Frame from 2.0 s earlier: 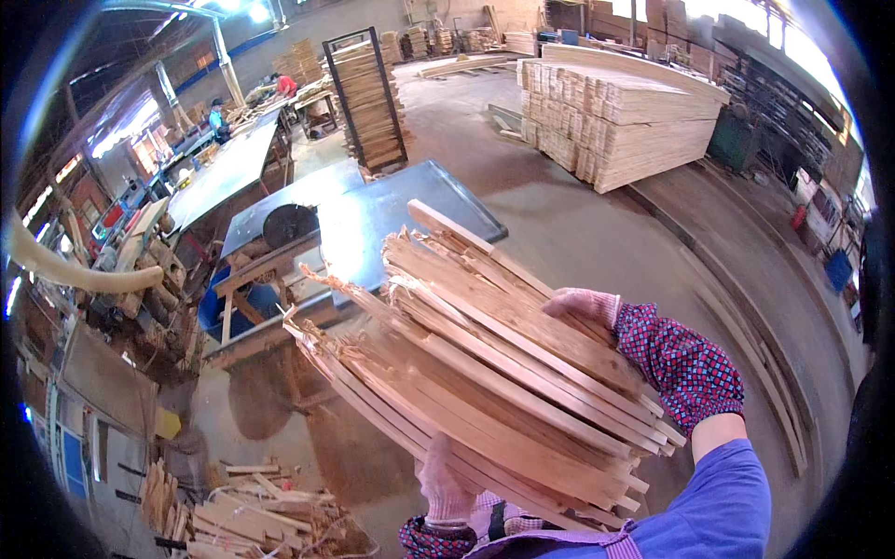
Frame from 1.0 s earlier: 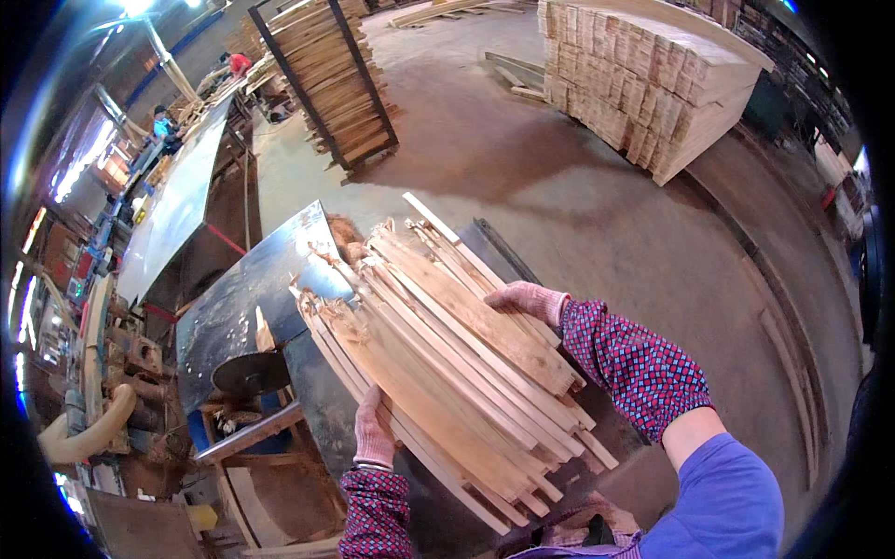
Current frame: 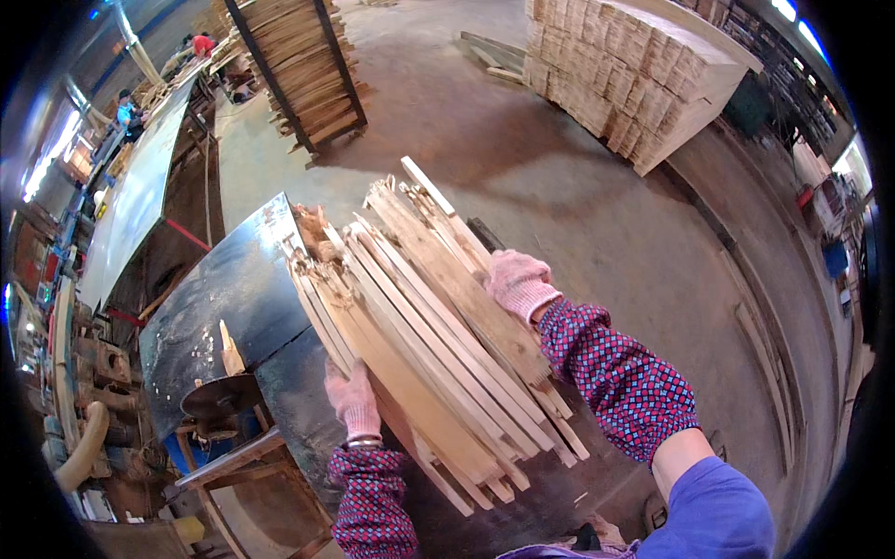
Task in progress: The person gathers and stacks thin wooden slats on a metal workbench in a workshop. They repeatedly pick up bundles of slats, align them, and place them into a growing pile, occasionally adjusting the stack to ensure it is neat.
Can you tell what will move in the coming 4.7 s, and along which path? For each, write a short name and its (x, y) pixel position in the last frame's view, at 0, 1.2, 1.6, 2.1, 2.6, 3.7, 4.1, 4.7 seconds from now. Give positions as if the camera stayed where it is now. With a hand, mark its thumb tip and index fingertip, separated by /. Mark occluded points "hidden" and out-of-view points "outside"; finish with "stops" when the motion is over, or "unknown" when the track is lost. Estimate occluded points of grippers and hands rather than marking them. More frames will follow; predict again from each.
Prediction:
large bundle of wooden slats: (431, 335) (428, 315) (421, 303) (395, 275) (381, 281) (403, 336) (401, 339) (397, 350)
left hand: (357, 360)/(336, 353) (335, 357)/(312, 368) (404, 352)/(348, 351) (439, 321)/(367, 347) (456, 309)/(378, 342) (360, 408)/(299, 420) (356, 400)/(296, 414) (354, 395)/(305, 406)
right hand: (481, 276)/(499, 265) (479, 287)/(479, 263) (474, 286)/(457, 255) (425, 277)/(425, 288) (428, 284)/(428, 288) (384, 343)/(368, 359) (381, 350)/(373, 356) (371, 328)/(365, 336)

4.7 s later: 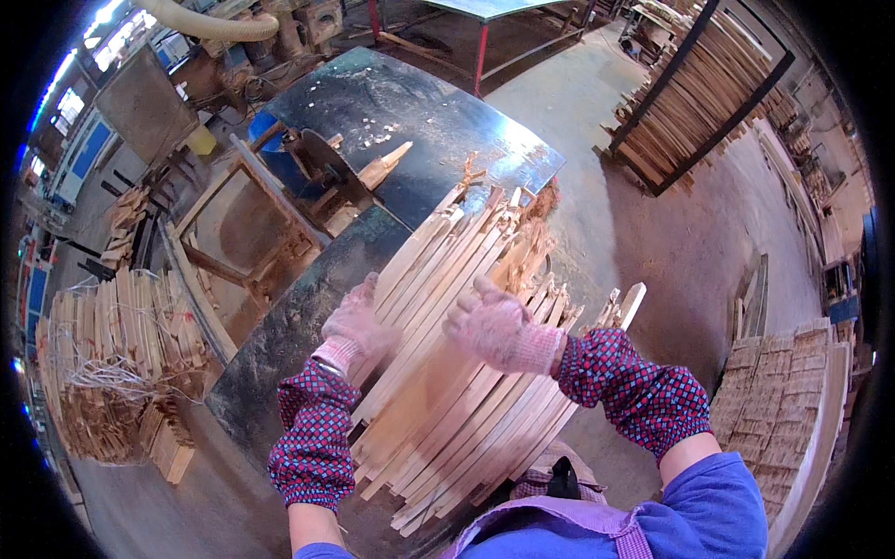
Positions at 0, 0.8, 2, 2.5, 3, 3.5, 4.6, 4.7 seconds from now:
large bundle of wooden slats: (454, 375) (453, 368) (491, 349) (488, 342) (479, 348) (468, 351) (455, 305) (457, 307)
single wooden slat: (406, 266) (345, 250) (392, 244) (393, 245) hidden hidden hidden hidden
left hand: (396, 332)/(367, 278) (326, 316)/(311, 273) (379, 268)/(353, 267) (383, 267)/(358, 267) (391, 271)/(356, 252) (379, 285)/(355, 268) (352, 325)/(329, 306) (354, 322)/(327, 307)
right hand: (468, 331)/(459, 329) (381, 316)/(355, 289) (532, 451)/(527, 456) (534, 444)/(537, 459) (536, 447)/(535, 449) (388, 297)/(396, 253) (501, 143)/(508, 158) (501, 144)/(508, 158)

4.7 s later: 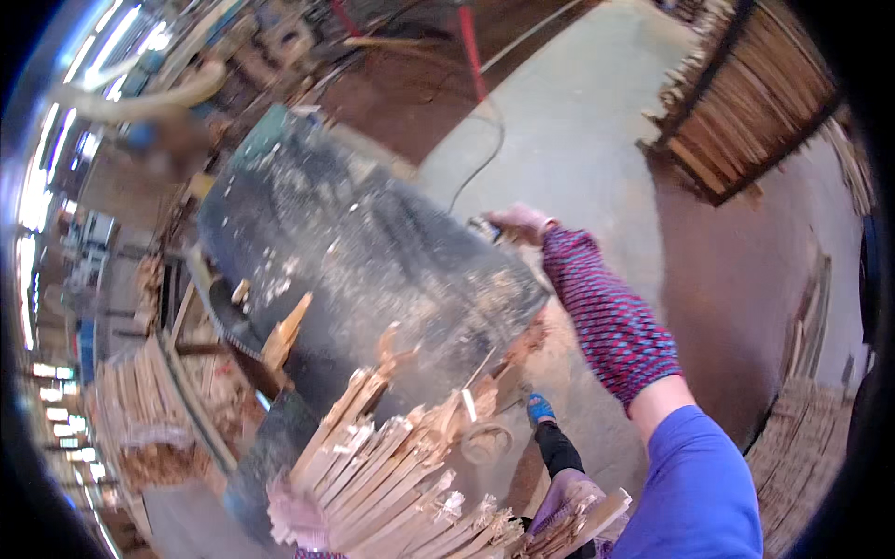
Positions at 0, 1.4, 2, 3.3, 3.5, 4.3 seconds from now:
large bundle of wooden slats: (392, 489) (390, 545) outside outside stops
dark metal sliding saw table: (277, 482) (277, 482) (318, 544) (323, 538) (325, 534) (322, 529)
left hand: (301, 493)/(281, 474) (274, 472)/(259, 455) (274, 474)/(258, 459) (261, 476)/(248, 460) (263, 477)/(248, 463) (252, 467)/(234, 448)
right hand: (480, 216)/(493, 234) outside outside outside outside outside

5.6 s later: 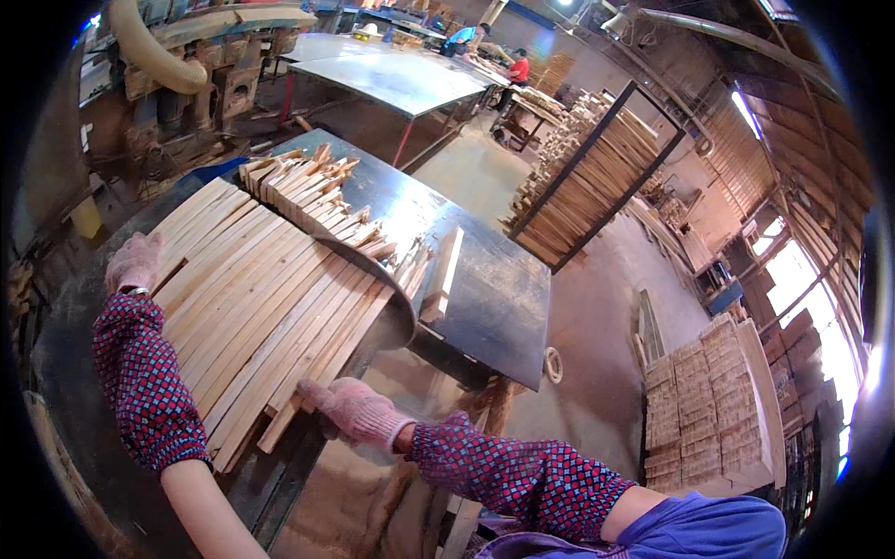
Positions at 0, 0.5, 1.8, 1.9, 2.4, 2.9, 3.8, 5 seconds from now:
large bundle of wooden slats: (259, 310) (258, 321) (291, 354) (285, 356) (294, 357) (291, 359) (285, 369) (287, 359)
small bundle of wooden slats: hidden hidden (221, 322) (215, 330) (214, 304) (214, 328) (202, 332) (207, 330)
dark metal sliding saw table: (182, 363) (176, 375) (239, 415) (239, 416) (250, 411) (244, 404) stops
left hand: (153, 234)/(135, 242) (165, 248)/(144, 258) (196, 314)/(177, 319) (195, 326)/(174, 325) (264, 264)/(266, 252) (261, 261)/(263, 264) (179, 434)/(153, 424) (196, 302)/(197, 303)
right hand: (302, 378)/(322, 422) (315, 391)/(338, 424) (378, 366)/(395, 394) (374, 359)/(390, 387) (388, 363)/(399, 383) (385, 367)/(398, 388) (386, 376)/(396, 397) (401, 339)/(420, 335)

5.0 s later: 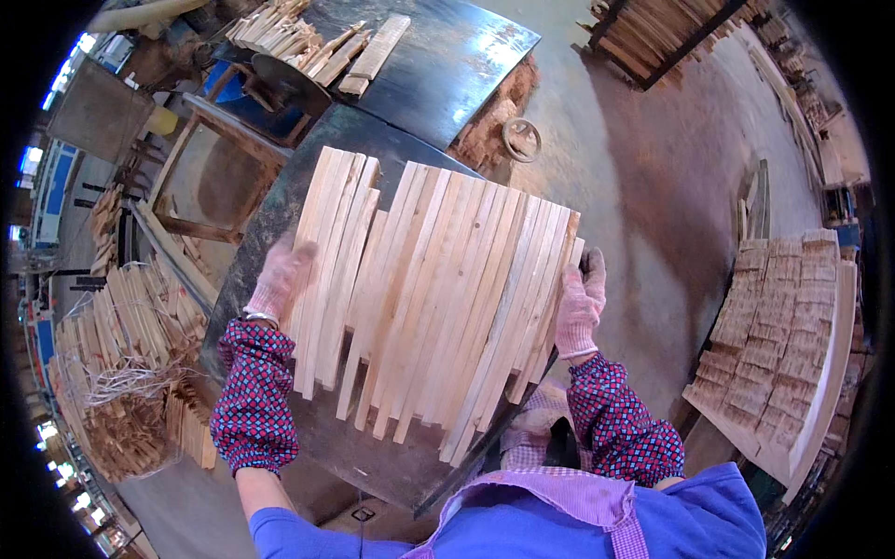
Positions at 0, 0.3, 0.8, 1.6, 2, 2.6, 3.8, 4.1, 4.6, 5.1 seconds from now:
large bundle of wooden slats: (441, 296) (431, 300) (405, 308) (400, 310) (426, 303) (441, 292) (336, 336) (338, 328) (339, 328) (438, 315)
small bundle of wooden slats: (330, 266) (323, 270) (292, 302) (277, 311) stops
left hand: (309, 245)/(307, 235) (318, 261)/(323, 253) (283, 305)/(291, 286) (333, 355)/(297, 331) (366, 356)/(313, 355) (374, 261)/(319, 269) (368, 433)/(339, 448) (362, 443)/(337, 440) (384, 443)/(361, 432) (509, 353)/(466, 372)
right hand: (568, 265)/(584, 250) (554, 258)/(539, 255) (530, 246)/(510, 245) (494, 225)/(488, 235) (505, 232)/(498, 232) (517, 240)/(509, 239) (490, 291)/(415, 222) (532, 293)/(424, 209) (490, 270)/(412, 207) (378, 210)/(367, 227)

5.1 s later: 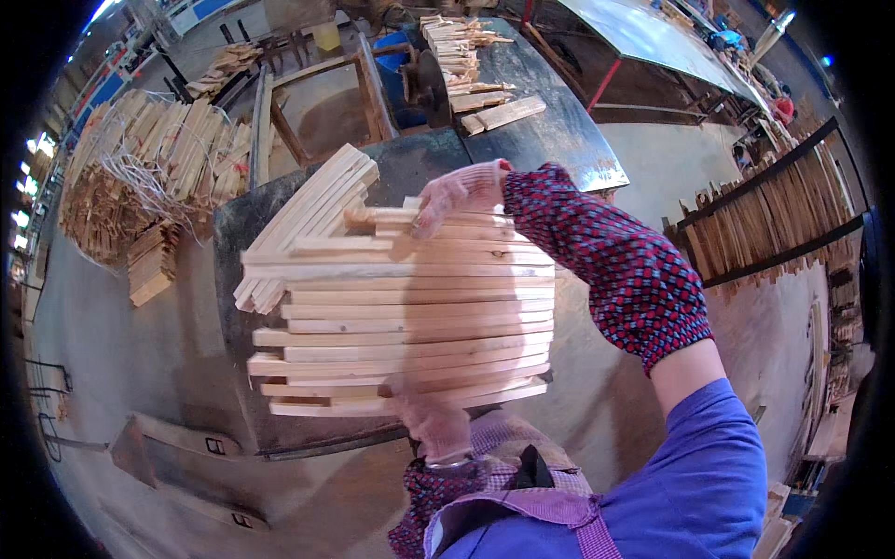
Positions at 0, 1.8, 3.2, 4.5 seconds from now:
large bundle of wooden slats: (413, 314) (435, 325) (452, 329) (297, 275)
small bundle of wooden slats: (305, 224) (305, 224) (305, 224) (253, 97)
left hand: (438, 388)/(397, 373) (400, 424)/(358, 416) (464, 261)/(437, 239) (238, 127)/(224, 102)
right hand: (432, 213)/(415, 221) (563, 264)/(557, 257) (490, 416)/(486, 430) (280, 139)/(311, 114)

